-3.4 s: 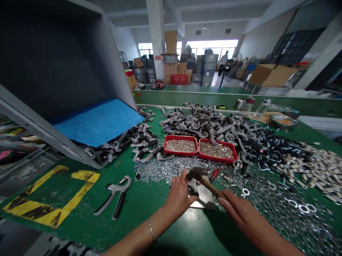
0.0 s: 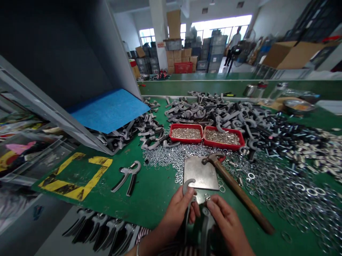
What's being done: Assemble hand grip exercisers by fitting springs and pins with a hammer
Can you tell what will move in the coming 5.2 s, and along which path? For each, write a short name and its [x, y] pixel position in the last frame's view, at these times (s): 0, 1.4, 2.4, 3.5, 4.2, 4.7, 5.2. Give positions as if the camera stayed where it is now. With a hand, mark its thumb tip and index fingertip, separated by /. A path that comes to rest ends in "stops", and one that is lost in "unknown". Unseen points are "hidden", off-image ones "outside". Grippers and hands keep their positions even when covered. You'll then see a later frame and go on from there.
gray and black hooked grip handle: [188, 203] [203, 214] [198, 208] [201, 203] [194, 168] stops
gray and black grip handle with spring and knob: [207, 224] [211, 221] [205, 226] [204, 219] [199, 181] stops
left hand: [193, 189]/[196, 195] [206, 218]/[205, 215] [201, 205]/[202, 209] [207, 223]/[205, 196] [214, 136]/[213, 137] [214, 137]/[212, 136] [216, 138]/[214, 136]
right hand: [207, 202]/[206, 210] [215, 197]/[213, 196] [209, 210]/[206, 205] [202, 202]/[197, 200] [219, 134]/[218, 137] [217, 135]/[215, 137] [219, 134]/[216, 135]

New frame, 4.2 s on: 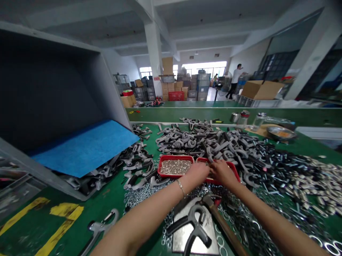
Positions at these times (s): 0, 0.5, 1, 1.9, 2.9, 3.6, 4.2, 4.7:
gray and black hooked grip handle: [183, 221] [183, 221] [183, 221] [183, 221] [183, 221] [183, 221] [189, 222] [193, 219]
gray and black grip handle with spring and knob: [196, 235] [196, 235] [196, 235] [196, 235] [196, 235] [196, 235] [190, 240] [197, 241]
left hand: [205, 172]/[205, 173] [206, 171]/[204, 169] [209, 173]/[206, 170] [182, 214]/[185, 212] [174, 242]/[180, 242] [160, 234]/[164, 228] [184, 225]/[186, 226] [194, 224]/[194, 227]
right hand: [211, 168]/[211, 172] [209, 169]/[207, 170] [211, 168]/[208, 168] [215, 246]/[208, 248] [214, 217]/[215, 219] [218, 226]/[218, 231] [211, 221]/[211, 226] [209, 225]/[208, 227]

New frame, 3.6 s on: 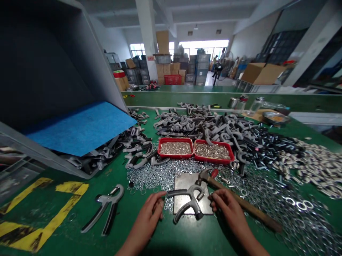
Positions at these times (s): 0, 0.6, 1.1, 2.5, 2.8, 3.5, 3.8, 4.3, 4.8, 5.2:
wooden-handled claw hammer: [238, 200] [238, 200] [238, 200] [222, 192] [233, 192] [205, 194] [206, 195] [281, 197] [283, 204] [283, 204]
gray and black hooked grip handle: [183, 192] [188, 191] [191, 189] [192, 190] [194, 189] [192, 203] [190, 199] [195, 204] stops
gray and black grip handle with spring and knob: [189, 206] [189, 205] [194, 206] [195, 208] [196, 208] [189, 208] [186, 204] [180, 199] stops
left hand: [163, 200]/[166, 196] [184, 193]/[185, 194] [192, 192]/[192, 194] [192, 200]/[195, 196] [194, 202]/[198, 197] [188, 206]/[183, 178] [187, 205]/[185, 179] [179, 197]/[177, 182] [180, 203]/[179, 189] [178, 206]/[178, 190]
right hand: [214, 192]/[213, 196] [207, 189]/[207, 194] [205, 193]/[204, 195] [220, 203]/[218, 200] [227, 204]/[223, 204] [204, 201]/[205, 203] [208, 201]/[207, 209] [247, 176]/[249, 178] [207, 170]/[214, 174] [210, 170]/[214, 178]

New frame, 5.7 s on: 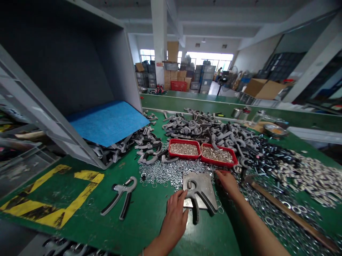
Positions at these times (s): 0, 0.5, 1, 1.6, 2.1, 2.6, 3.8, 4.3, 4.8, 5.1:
left hand: [184, 210]/[188, 193] [183, 210]/[188, 192] [197, 208]/[198, 191] [196, 197]/[197, 183] stops
right hand: [217, 171]/[217, 176] [215, 167]/[214, 168] [222, 163]/[218, 165] [225, 168]/[226, 167] [219, 169]/[218, 170] [208, 163]/[206, 167] [223, 166]/[222, 164] [215, 172]/[214, 168] [223, 167]/[222, 164] [223, 166]/[224, 164]

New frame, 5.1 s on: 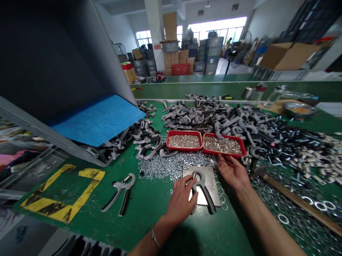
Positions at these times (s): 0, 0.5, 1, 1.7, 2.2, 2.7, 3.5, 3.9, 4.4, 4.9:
small red-handled screwdriver: hidden [221, 168] [252, 213] [237, 183] [225, 167] [223, 170] stops
left hand: [196, 193]/[198, 181] [196, 193]/[198, 180] [197, 189]/[199, 181] [191, 195]/[191, 185] [180, 153]/[181, 152] [178, 140]/[178, 141] [198, 181]/[196, 182] [198, 184]/[196, 184] [195, 189]/[199, 186] [181, 170]/[184, 171]
right hand: [228, 158]/[228, 156] [220, 165]/[218, 164] [253, 221]/[245, 214] [231, 186]/[227, 183] [229, 163]/[228, 164] [186, 142]/[187, 140] [198, 153]/[200, 156] [209, 181]/[210, 186] [200, 184]/[199, 186] [201, 189]/[195, 187]

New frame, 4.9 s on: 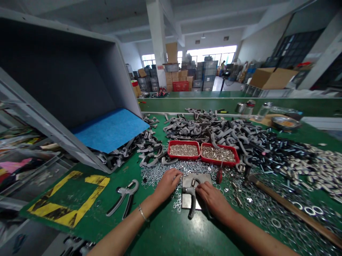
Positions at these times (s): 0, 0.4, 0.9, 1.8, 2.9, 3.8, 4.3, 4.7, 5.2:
wooden-handled claw hammer: [289, 206] [275, 195] [261, 187] [213, 196] [220, 200] [218, 204] stops
left hand: [181, 175]/[183, 176] [181, 152]/[179, 150] [180, 152]/[178, 149] [186, 172]/[188, 173] [194, 178]/[196, 180] [194, 177]/[195, 180] [198, 181]/[198, 183] [193, 178]/[194, 180] [193, 179]/[194, 181]
right hand: [199, 193]/[194, 192] [268, 199]/[267, 195] [256, 194]/[255, 191] [213, 198]/[211, 202] [215, 199]/[217, 206] [214, 202]/[218, 210] stops

